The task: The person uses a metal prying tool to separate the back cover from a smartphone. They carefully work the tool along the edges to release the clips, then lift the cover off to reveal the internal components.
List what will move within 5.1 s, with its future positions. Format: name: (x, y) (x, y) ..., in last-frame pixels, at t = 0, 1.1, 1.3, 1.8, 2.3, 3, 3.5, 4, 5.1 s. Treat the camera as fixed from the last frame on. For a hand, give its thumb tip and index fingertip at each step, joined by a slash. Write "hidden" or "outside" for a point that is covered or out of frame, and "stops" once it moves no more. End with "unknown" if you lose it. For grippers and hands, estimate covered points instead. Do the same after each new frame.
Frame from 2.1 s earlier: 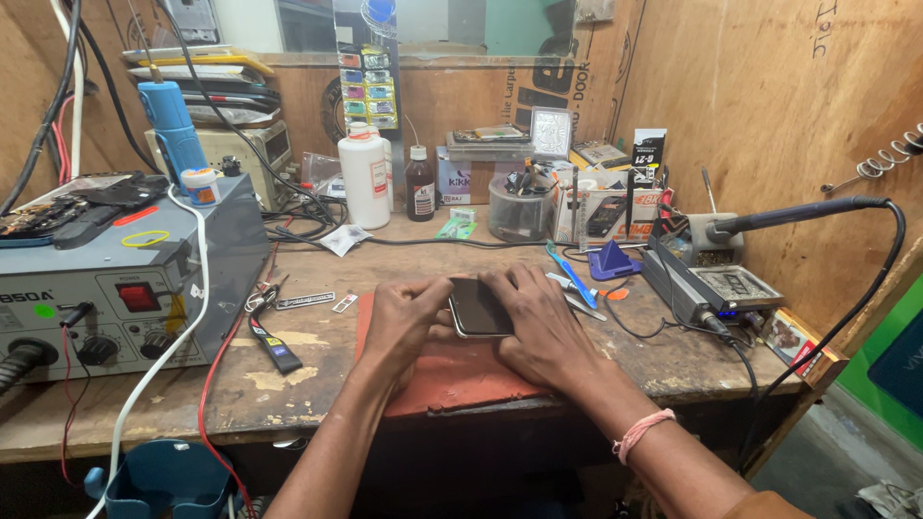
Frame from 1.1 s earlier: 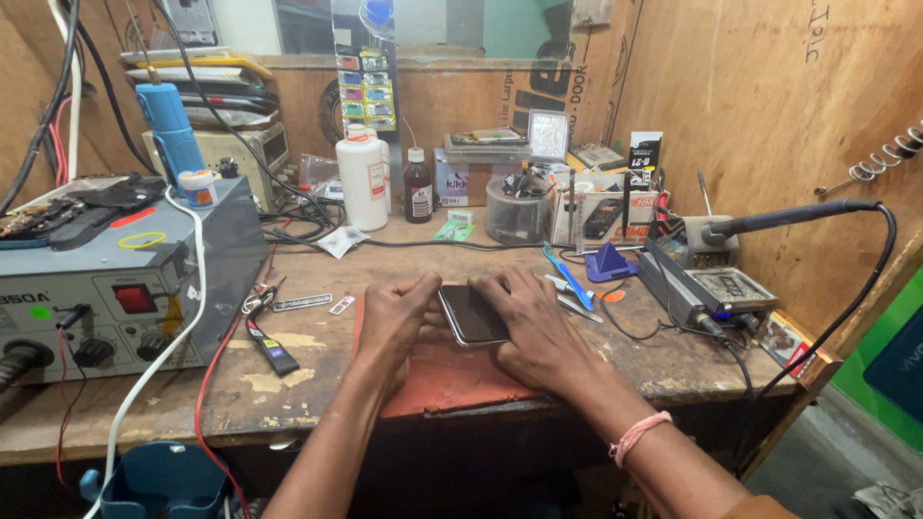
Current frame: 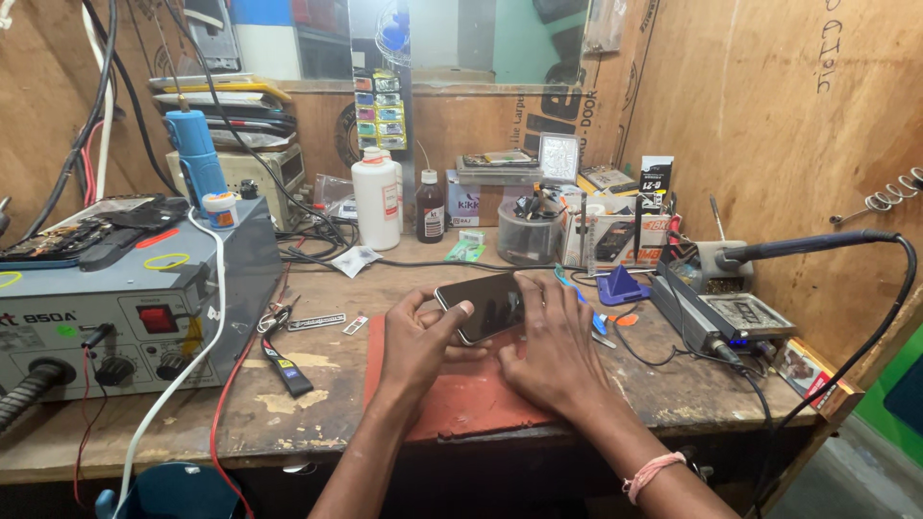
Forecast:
black smartphone with silver edge: (487, 306) (493, 303) (500, 302) (519, 306) (527, 322) stops
left hand: (465, 303)/(457, 290) (481, 310)/(457, 285) (497, 326)/(470, 282) (519, 352)/(495, 290) (516, 368)/(508, 301) (501, 340)/(516, 314) (509, 342)/(532, 348) (499, 337)/(529, 346) (513, 335)/(529, 360)
right hand: (510, 349)/(523, 273) (515, 294)/(551, 283) (502, 286)/(534, 293) (518, 270)/(520, 291) (514, 279)/(549, 281) (512, 280)/(551, 278) (509, 283)/(555, 274) stops

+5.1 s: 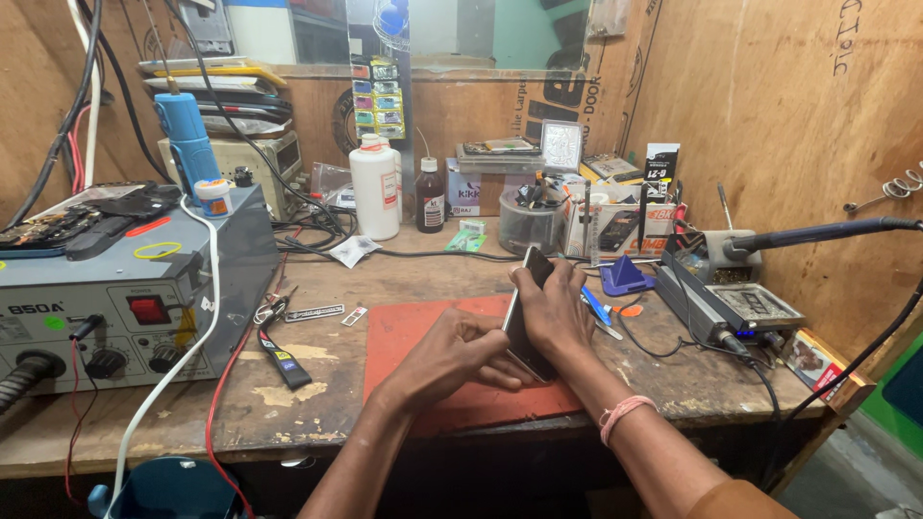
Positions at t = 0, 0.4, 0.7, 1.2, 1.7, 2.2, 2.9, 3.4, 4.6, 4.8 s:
black smartphone with silver edge: (531, 313) (530, 313) (532, 313) (534, 312) (528, 312) (504, 279) (501, 296) (500, 297) (521, 278) (520, 278)
left hand: (515, 326)/(531, 351) (506, 329)/(525, 354) (505, 331)/(522, 355) (509, 332)/(530, 344) (514, 338)/(520, 337) (521, 335)/(517, 306) (505, 328)/(513, 312) (510, 340)/(508, 313) (528, 322)/(525, 304) (524, 320)/(520, 300)
right hand: (514, 269)/(555, 260) (515, 269)/(558, 261) (517, 269)/(561, 260) (520, 267)/(562, 258) (503, 264)/(554, 250) (494, 281)/(498, 263) (495, 279)/(493, 273) (488, 283)/(501, 279) (509, 267)/(518, 267) (505, 267)/(517, 269)

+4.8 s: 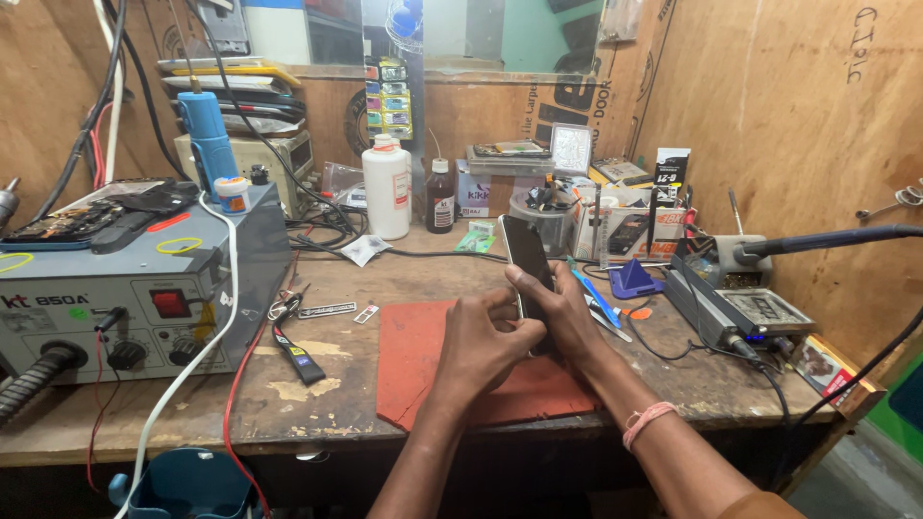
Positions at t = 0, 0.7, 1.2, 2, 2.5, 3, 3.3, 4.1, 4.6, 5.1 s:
black smartphone with silver edge: (529, 280) (521, 289) (517, 294) (505, 303) (503, 307) (501, 309) (499, 309) (498, 315) stops
left hand: (534, 321)/(529, 301) (522, 309)/(519, 313) (513, 297)/(513, 303) (495, 283)/(457, 240) (492, 285)/(461, 231) (482, 284)/(460, 235) (476, 282)/(459, 241) (449, 272)/(454, 253) (444, 270)/(450, 257) (439, 267)/(446, 259)
right hand: (515, 268)/(526, 270) (504, 276)/(517, 272) (507, 275)/(513, 278) (497, 284)/(502, 282) (495, 289)/(497, 281) (491, 290)/(495, 281) (489, 292)/(495, 280) (483, 300)/(493, 286) (479, 303)/(494, 291) (477, 306)/(496, 291)

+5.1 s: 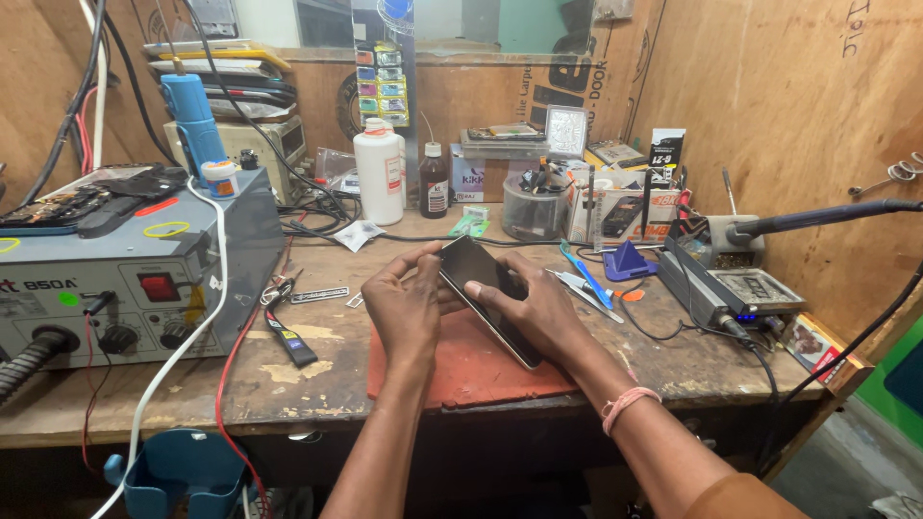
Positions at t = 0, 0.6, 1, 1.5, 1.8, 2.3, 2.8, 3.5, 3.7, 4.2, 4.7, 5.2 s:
black smartphone with silver edge: (490, 301) (501, 291) (508, 301) stops
left hand: (432, 251)/(439, 243) (458, 270)/(455, 226) (453, 264)/(459, 239) (479, 281)/(477, 239) (480, 282)/(471, 237) (459, 268)/(464, 263) (462, 264)/(458, 243) (456, 264)/(461, 254) (453, 260)/(461, 262) (450, 259)/(456, 265) (451, 255)/(460, 244) (457, 251)/(467, 249)
right hand: (470, 290)/(490, 275) (490, 267)/(482, 273) (495, 296)/(470, 271) (499, 311)/(484, 267) (496, 313)/(486, 267) (491, 322)/(484, 267) (494, 312)/(486, 265) stops

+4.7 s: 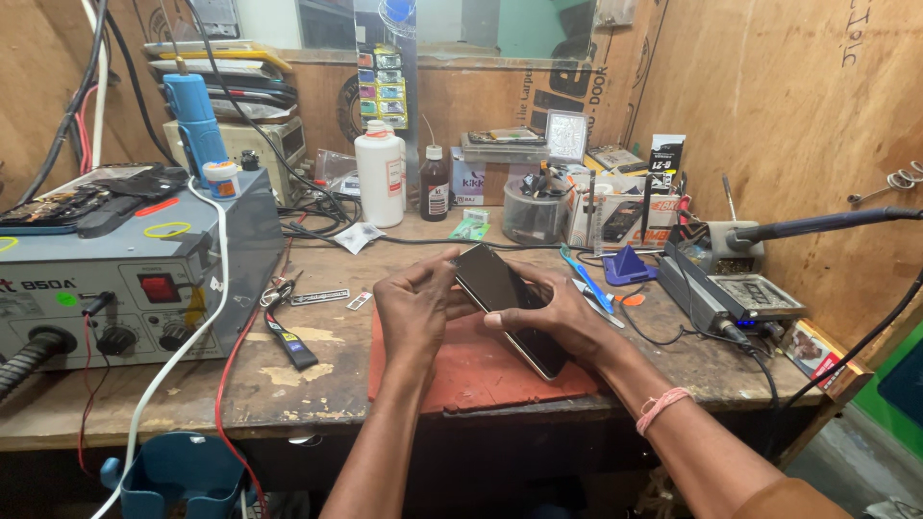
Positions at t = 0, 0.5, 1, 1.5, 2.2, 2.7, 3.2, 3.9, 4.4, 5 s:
black smartphone with silver edge: (509, 310) (508, 307) (472, 256) (516, 277) (494, 278) (510, 286) (504, 287) (509, 283) (505, 280) (498, 283)
left hand: (452, 258)/(460, 247) (458, 254)/(467, 252) (452, 270)/(444, 259) (522, 311)/(519, 268) (443, 267)/(482, 270) (444, 271)/(498, 288) (452, 275)/(489, 293) (474, 277)/(503, 292) (460, 269)/(484, 283) (466, 273)/(481, 276)
right hand: (493, 325)/(489, 267) (493, 323)/(490, 263) (544, 251)/(536, 259) (490, 298)/(512, 250) (512, 323)/(510, 249) (529, 317)/(516, 268) (539, 318)/(517, 262) (532, 315)/(520, 255) (516, 321)/(512, 255) (502, 325)/(512, 254)

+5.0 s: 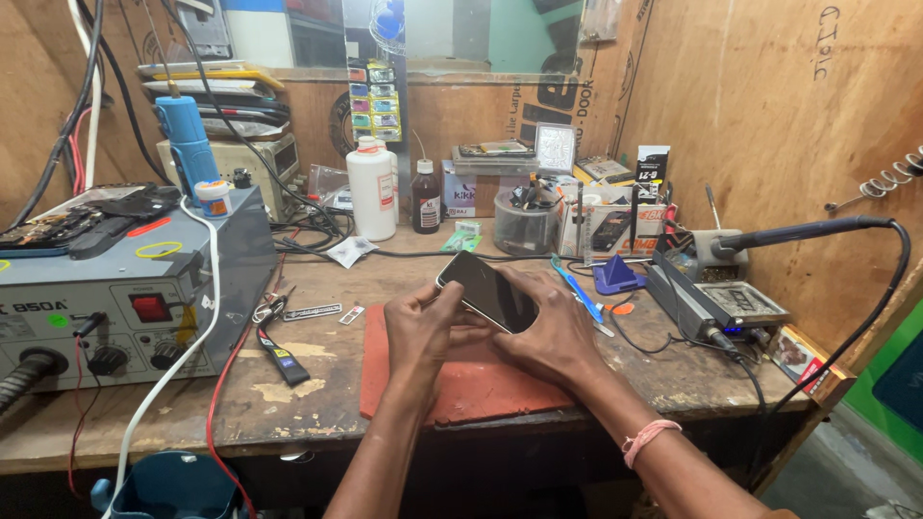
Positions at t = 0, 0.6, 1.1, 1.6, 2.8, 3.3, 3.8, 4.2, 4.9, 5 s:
black smartphone with silver edge: (490, 294) (492, 291) (506, 306) (507, 305) (506, 306) (505, 304) (508, 300) (515, 296) (523, 288) (524, 288)
left hand: (458, 285)/(473, 287) (478, 290)/(480, 276) (493, 295)/(483, 274) (498, 291)/(511, 305) (505, 306)/(510, 307) (502, 299)/(510, 299) (510, 314)/(514, 288) (519, 325)/(520, 283) (530, 341)/(527, 271) (528, 338)/(523, 272)
right hand: (495, 336)/(504, 265) (494, 339)/(506, 257) (512, 301)/(510, 272) (508, 297)/(505, 272) (489, 294)/(491, 276) (487, 288)/(488, 277) (492, 281)/(500, 276) (497, 275)/(503, 268) (507, 260)/(512, 270) (508, 260)/(514, 274)

